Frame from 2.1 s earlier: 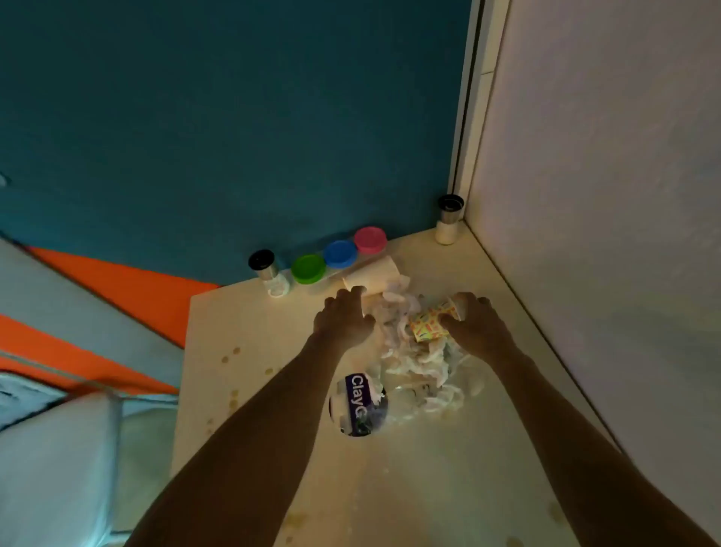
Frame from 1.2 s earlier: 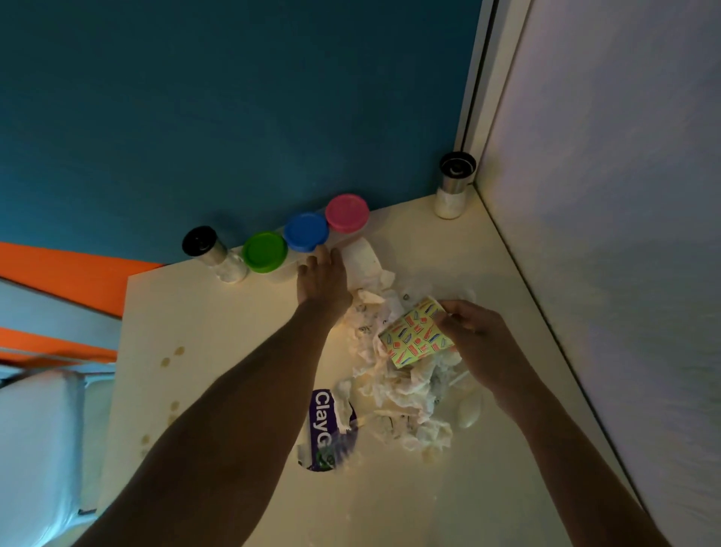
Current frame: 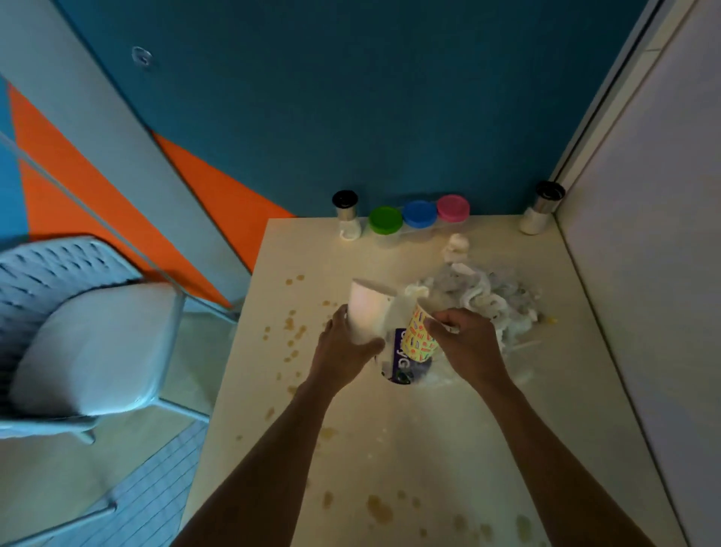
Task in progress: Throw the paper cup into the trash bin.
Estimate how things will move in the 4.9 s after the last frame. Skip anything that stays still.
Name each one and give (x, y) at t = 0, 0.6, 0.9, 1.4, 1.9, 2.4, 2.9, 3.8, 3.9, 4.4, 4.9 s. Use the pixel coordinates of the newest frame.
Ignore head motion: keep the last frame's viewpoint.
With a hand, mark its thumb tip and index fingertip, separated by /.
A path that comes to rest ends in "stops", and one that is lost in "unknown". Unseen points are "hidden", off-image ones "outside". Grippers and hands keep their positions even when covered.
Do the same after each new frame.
pale pink paper cup: (368, 311) (173, 431) (94, 452) (84, 385) (125, 350) (158, 335) (215, 333) (252, 331) (248, 337) (248, 337) hidden
colorful patterned paper cup: (421, 334) (277, 403) (204, 418) (182, 388) (202, 368) (219, 355) (251, 351) (280, 344) (274, 339) stops
left hand: (385, 343)/(350, 309) (193, 476)/(165, 415) (116, 494)/(92, 438) (85, 420)/(86, 378) (119, 380)/(124, 345) (149, 358)/(161, 336) (209, 352)/(213, 331) (247, 349)/(246, 341) (239, 348)/(242, 340) (181, 330)/(190, 316) (144, 319)/(160, 298)
right hand: (428, 322)/(430, 324) (224, 430)/(235, 420) (138, 444)/(151, 431) (127, 385)/(146, 376) (153, 355)/(167, 352) (182, 344)/(188, 341) (226, 341)/(231, 341) (256, 354)/(261, 347) (251, 353)/(259, 341) (187, 332)/(201, 323) (155, 325)/(176, 307)

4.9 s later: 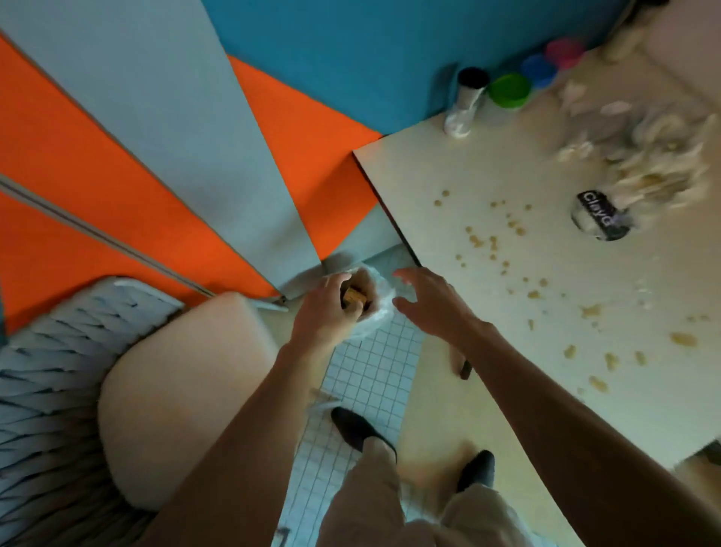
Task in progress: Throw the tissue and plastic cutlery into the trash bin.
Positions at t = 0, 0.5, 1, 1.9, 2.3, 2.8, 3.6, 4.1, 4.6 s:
crumpled white tissue wad: (659, 158) (659, 158) (659, 158) (659, 158) (659, 158) (668, 157) (600, 154) (596, 160) (606, 165)
clear printed plastic bag: (636, 152) (636, 152) (636, 152) (636, 152) (636, 152) (624, 136) (594, 151) (601, 146) (627, 122)
left hand: (359, 302)/(349, 275) (564, 364)/(545, 323) (681, 355)/(666, 318) (686, 205)/(674, 188) (692, 156)/(684, 110) (685, 166)/(674, 130) (614, 160)/(588, 138) (609, 164)/(593, 154) (623, 170)/(602, 164)
right hand: (396, 296)/(394, 270) (622, 378)/(620, 339) outside outside (710, 163)/outside (684, 130)/(678, 87) (662, 132)/(660, 114) (672, 118)/(666, 109) (708, 90)/(690, 85)

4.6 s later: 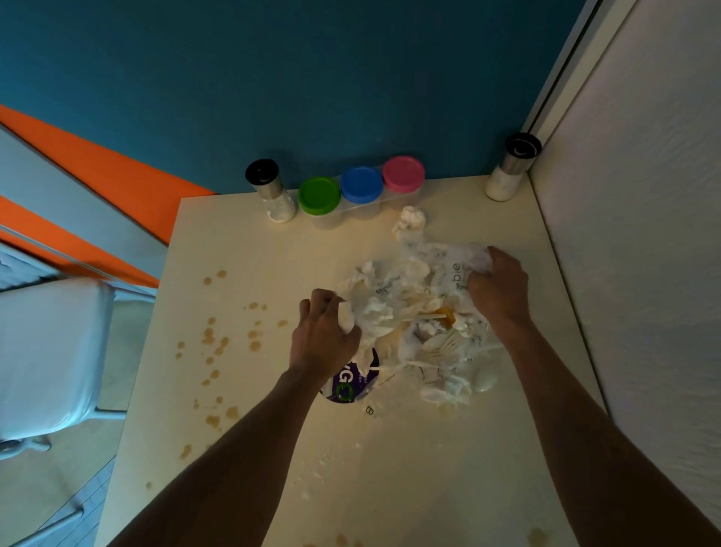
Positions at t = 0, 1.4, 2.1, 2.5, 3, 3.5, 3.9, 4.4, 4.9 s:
crumpled white tissue wad: (363, 312) (382, 343) (377, 355) (371, 346) (362, 354) (368, 360) (371, 365) stops
clear printed plastic bag: (448, 271) (448, 343) (408, 392) (469, 354) (522, 288) (493, 330) (490, 356) (515, 377) (505, 388)
left hand: (353, 328)/(344, 310) (371, 370)/(360, 339) (366, 373)/(364, 338) (358, 367)/(355, 338) (350, 372)/(357, 341) (353, 380)/(363, 354) (356, 383)/(363, 356) (367, 386)/(368, 357) (364, 385)/(368, 356)
right hand: (475, 276)/(471, 262) (462, 358)/(473, 325) (439, 439)/(441, 410) (467, 388)/(479, 361) (520, 333)/(519, 317) (517, 349)/(516, 360) (495, 371)/(501, 368) (546, 387)/(538, 381) (513, 388)/(496, 366)

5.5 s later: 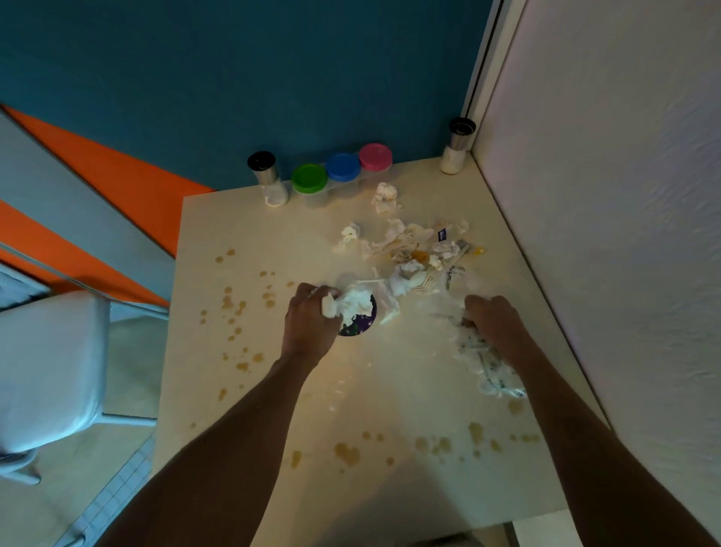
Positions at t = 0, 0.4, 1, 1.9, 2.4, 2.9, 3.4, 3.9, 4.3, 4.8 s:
crumpled white tissue wad: (348, 305) (318, 327) (234, 431) outside outside (58, 369) (142, 337) (204, 314) (221, 321) (204, 330)
clear printed plastic bag: (479, 344) (443, 389) (336, 447) (39, 534) (62, 475) (125, 385) (178, 350) (211, 327) (228, 333) (208, 326)
left hand: (337, 318)/(338, 295) (305, 342)/(308, 319) (230, 446)/(227, 416) outside outside (48, 379)/(55, 361) (139, 340)/(147, 330) (202, 325)/(205, 315) (220, 341)/(224, 317) (183, 337)/(191, 321)
right hand: (470, 301)/(470, 319) (436, 338)/(441, 361) (312, 457)/(324, 432) (21, 497)/(20, 528) (49, 446)/(64, 439) (123, 359)/(129, 365) (177, 334)/(180, 337) (213, 305)/(213, 302) (223, 319)/(222, 325) (198, 328)/(200, 324)

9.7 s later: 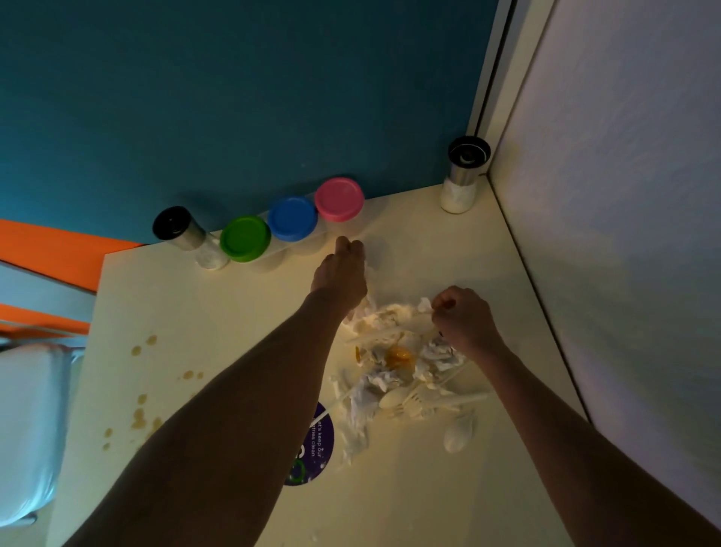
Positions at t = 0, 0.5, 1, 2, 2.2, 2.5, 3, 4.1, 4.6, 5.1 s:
bunch of tissues and plastic cutlery: (366, 280) (352, 303) (331, 323) (422, 327) (426, 334) (423, 323) (302, 361) (325, 367) (292, 371) (273, 428)
crumpled tissue ball: (365, 266) (350, 301) (324, 325) hidden hidden hidden hidden hidden hidden hidden
white tissue scraps: (427, 305) (418, 294) (385, 318) (506, 347) (504, 373) (458, 374) (449, 378) (418, 391) (438, 392) (469, 390)
left hand: (357, 277)/(356, 251) (346, 303)/(349, 291) (326, 341)/(316, 328) (423, 329)/(402, 322) (418, 337)/(407, 321) (410, 330)/(411, 301) (315, 361)/(309, 362) (343, 379)/(315, 372) (304, 383)/(293, 374) (278, 443)/(278, 419)
right hand: (438, 315)/(430, 308) (432, 294)/(416, 288) (378, 323)/(386, 311) (492, 334)/(484, 336) (480, 344)/(482, 368) (457, 392)/(455, 354) (460, 392)/(452, 369) (411, 413)/(411, 378) (432, 394)/(436, 385) (455, 394)/(461, 373)

